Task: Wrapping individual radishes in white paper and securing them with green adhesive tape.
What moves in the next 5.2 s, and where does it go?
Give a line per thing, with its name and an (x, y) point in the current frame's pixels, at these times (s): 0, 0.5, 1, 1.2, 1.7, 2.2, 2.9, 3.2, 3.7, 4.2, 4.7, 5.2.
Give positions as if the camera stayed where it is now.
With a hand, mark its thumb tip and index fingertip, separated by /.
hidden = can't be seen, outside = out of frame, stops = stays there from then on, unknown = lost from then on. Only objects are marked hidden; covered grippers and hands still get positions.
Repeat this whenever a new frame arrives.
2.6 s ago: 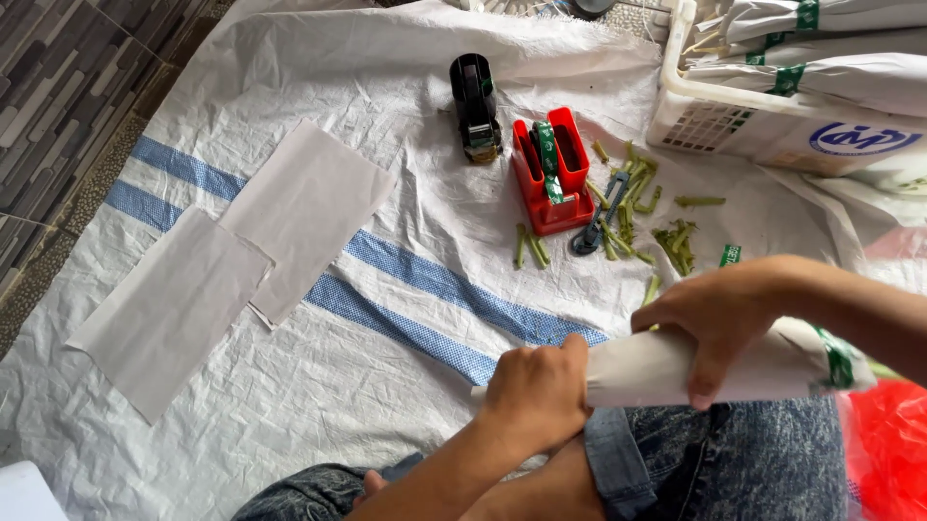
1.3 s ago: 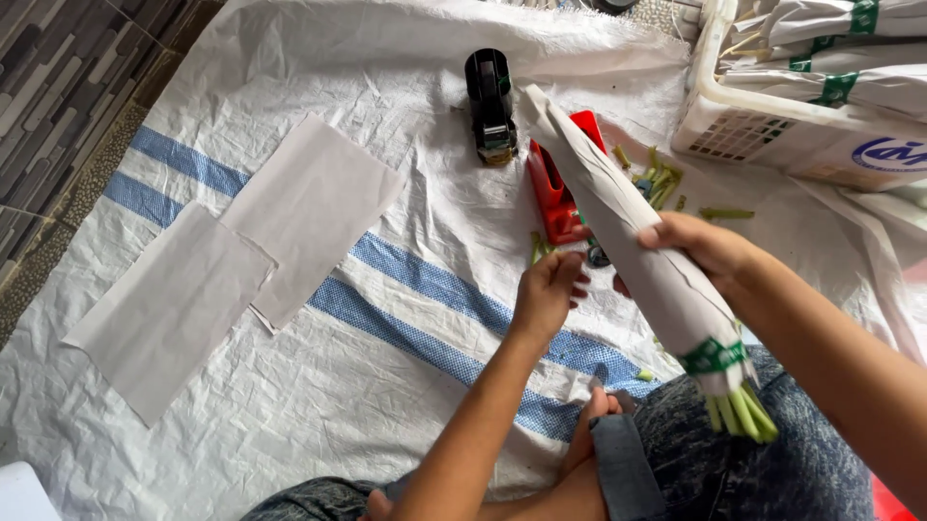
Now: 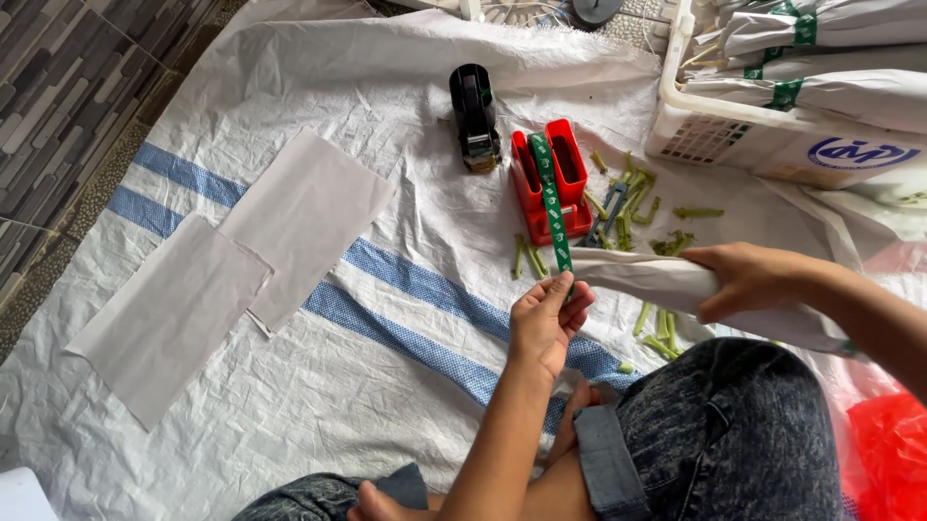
paper-wrapped radish: (717, 294) (653, 264) (639, 264) (636, 264) (631, 271) (654, 282) (681, 304) (681, 310) (681, 384) (748, 424) (746, 464) (727, 492)
strip of green tape: (558, 232) (562, 249) (565, 256) (567, 256) (563, 248) (578, 264) (577, 276) (579, 282) (581, 372) (671, 369) (666, 401) (650, 394)
left hand: (566, 278)/(570, 280) (567, 283)/(564, 293) (568, 300)/(567, 292) (567, 297)/(569, 285) (569, 277)/(564, 267) (490, 245)/(489, 237) (569, 220)/(570, 227) (575, 228)/(572, 228) (581, 329)/(595, 305) (628, 432)/(635, 396) (681, 454)/(655, 485) (674, 424)/(651, 363)
right hand: (710, 319)/(682, 284) (630, 290)/(604, 249) (640, 292)/(606, 250) (640, 294)/(609, 251) (638, 301)/(607, 256) (660, 313)/(629, 284) (660, 335)/(634, 303) (665, 337)/(634, 295) (701, 429)/(638, 342) (766, 486)/(737, 365) (738, 508)/(698, 398) (702, 514)/(686, 431)

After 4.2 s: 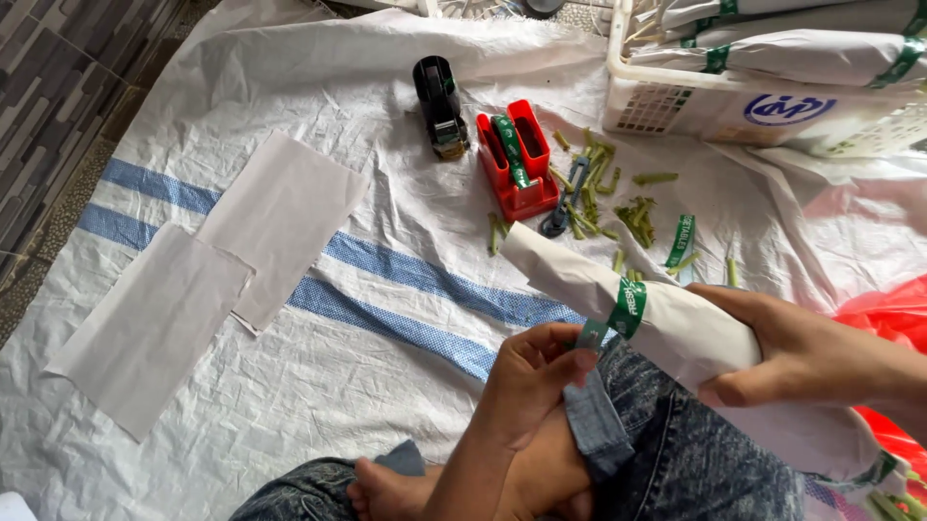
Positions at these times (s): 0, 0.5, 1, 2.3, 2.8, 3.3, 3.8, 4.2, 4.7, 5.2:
paper-wrapped radish: (695, 347) (694, 380) (677, 404) (720, 390) (667, 280) outside (782, 37) stops
strip of green tape: (624, 308) (619, 332) (605, 329) (705, 334) (594, 253) (696, 46) stops
red plastic bag: (886, 330) (886, 330) (886, 330) (886, 330) (886, 330) (886, 330) (886, 330) (886, 330) outside (883, 415)
left hand: (590, 365)/(595, 335) (634, 371)/(616, 404) (622, 341)/(606, 304) (700, 308)/(749, 269) (575, 301)/(590, 266) unknown
right hand: (714, 398)/(684, 302) (692, 420)/(653, 336) (665, 437)/(646, 369) (743, 434)/(641, 383) (719, 345)/(707, 242) (845, 20)/outside (869, 166)/(896, 108) outside outside/(909, 506) (926, 469)/(907, 451)

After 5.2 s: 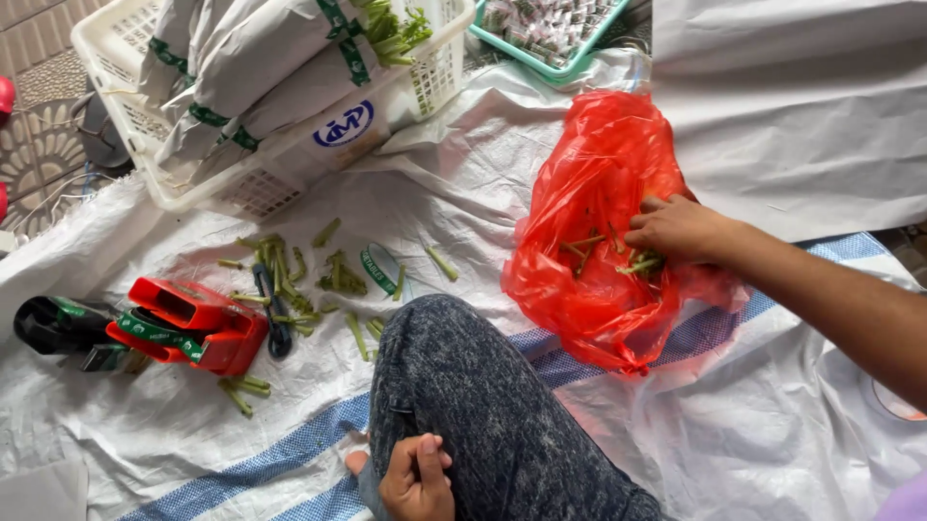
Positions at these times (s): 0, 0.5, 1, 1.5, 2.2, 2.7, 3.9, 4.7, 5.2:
white radish with green stalks: (647, 239) (600, 239) (653, 80) (361, 165) (212, 415) (189, 420) (213, 406) (170, 425) (210, 404)
red plastic bag: (608, 234) (567, 226) (592, 228) (520, 245) stops
left hand: (427, 438)/(438, 447) (584, 347)/(592, 313) (599, 340)/(585, 292) (349, 384)/(308, 325) (266, 475)/(230, 460) (88, 351)/(114, 354) (161, 277)/(105, 290) (118, 323)/(89, 315) (28, 321)/(33, 324)
right hand: (654, 251)/(638, 247) (627, 256)/(572, 223) (725, 18)/outside outside (222, 306)/(169, 371) (216, 317)/(194, 358) (194, 358)/(213, 324) (162, 383)/(185, 337) (182, 360)/(195, 325)

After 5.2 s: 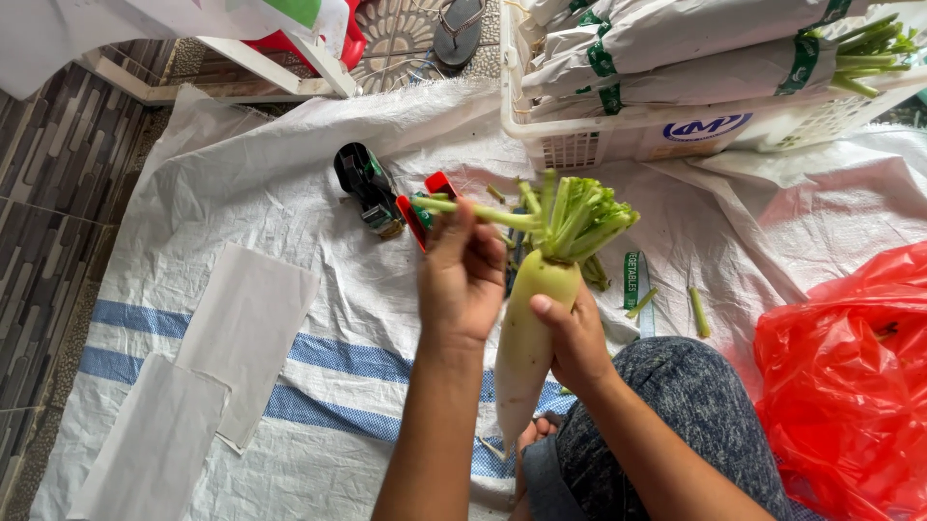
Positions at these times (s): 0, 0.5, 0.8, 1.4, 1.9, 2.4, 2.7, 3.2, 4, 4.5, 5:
white radish with green stalks: (527, 344) (536, 356) (527, 355) (528, 355) (525, 352) (543, 352) (546, 369) (540, 369) (560, 368) (583, 378) (561, 346)
left hand: (464, 206)/(465, 210) (493, 231)/(493, 224) (517, 214)/(511, 223) (532, 233)/(531, 175) (532, 269)/(529, 253) (493, 222)/(503, 234) (465, 216)/(493, 217) (559, 238)/(540, 223) (491, 245)/(503, 244) (555, 303)/(511, 257) (547, 418)/(571, 405)
right hand: (527, 296)/(533, 270) (584, 298)/(519, 270) (560, 314)/(520, 272) (552, 315)/(536, 256) (553, 311)/(533, 266) (581, 314)/(531, 269) (602, 315)/(527, 280) (574, 328)/(517, 276) (608, 321)/(531, 293) (666, 293)/(573, 283) (605, 289)/(538, 260)

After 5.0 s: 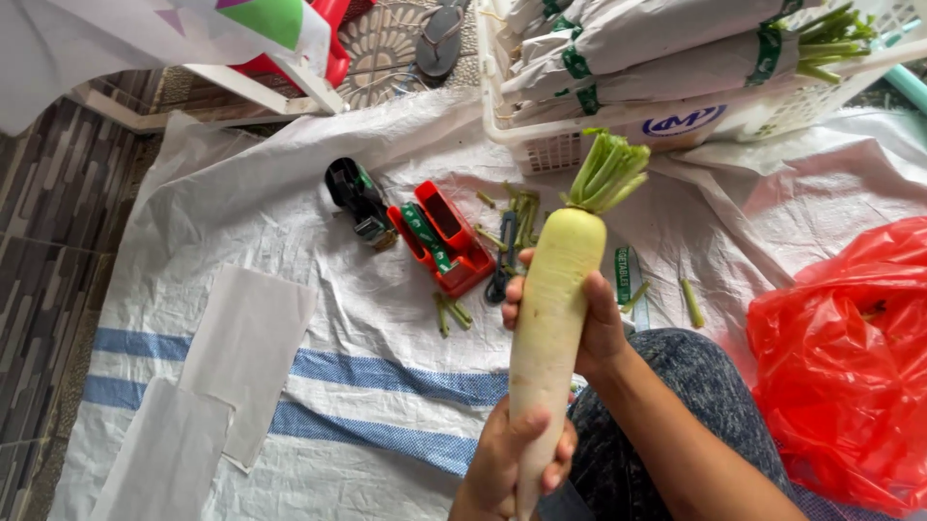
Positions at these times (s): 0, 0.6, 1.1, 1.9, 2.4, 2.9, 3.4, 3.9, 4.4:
white radish with green stalks: (550, 340) (582, 294) (621, 342) (625, 334) (627, 330) (554, 279) (443, 391) (375, 406) (410, 396)
white paper sheet: (159, 460) (159, 460) (159, 460) outside (320, 401) (382, 386) (353, 407) (353, 407) (373, 387)
left hand: (541, 412)/(566, 399) (491, 450)/(503, 496) (315, 493)/(310, 489) (189, 482)/(194, 483) (381, 403)/(384, 407) (416, 414)/(415, 394) (447, 445)/(398, 387) (395, 455)/(353, 402) (417, 435)/(384, 389)
right hand: (587, 281)/(523, 257) (611, 250)/(578, 230) (426, 512)/outside outside outside (580, 252)/(563, 248) (450, 357)/(458, 348) (501, 327)/(490, 308) (504, 334)/(502, 322)

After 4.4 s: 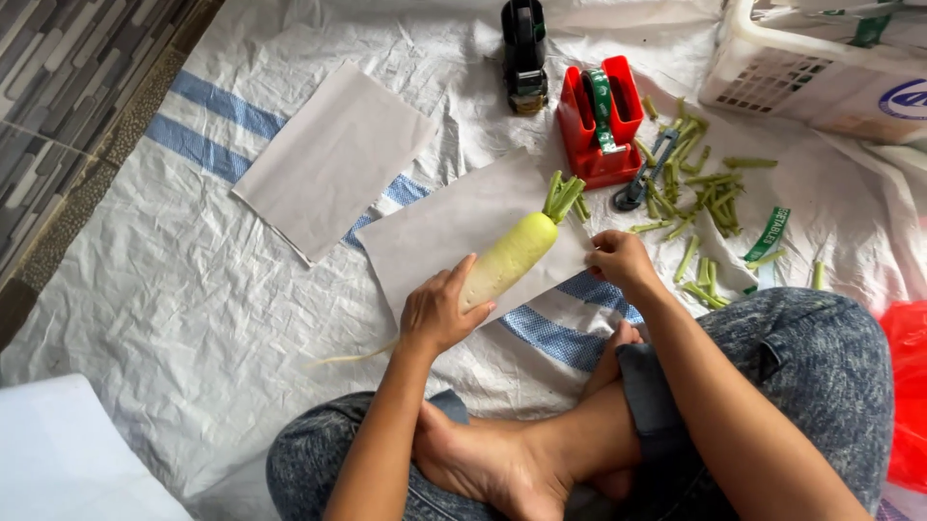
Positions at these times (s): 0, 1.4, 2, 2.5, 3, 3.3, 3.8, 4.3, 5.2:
white radish with green stalks: (497, 269) (501, 254) (501, 257) (475, 279) (479, 270) (467, 274) (488, 248) (480, 259) (471, 248)
white paper sheet: (475, 243) (467, 242) (460, 235) (450, 247) stops
left hand: (490, 307)/(472, 253) (502, 316)/(489, 285) (485, 286)/(475, 285) (425, 316)/(425, 316) (406, 303)/(411, 302) (491, 292)/(500, 282) (493, 283)/(492, 259) (484, 270)/(468, 240) (476, 268)/(454, 230)
right hand: (591, 256)/(590, 245) (552, 262)/(550, 273) (542, 273)/(526, 249) (526, 260)/(530, 259) (524, 266)/(532, 263) (525, 263)/(530, 261) (526, 258)/(518, 239) (516, 276)/(500, 227) (503, 255)/(488, 214)

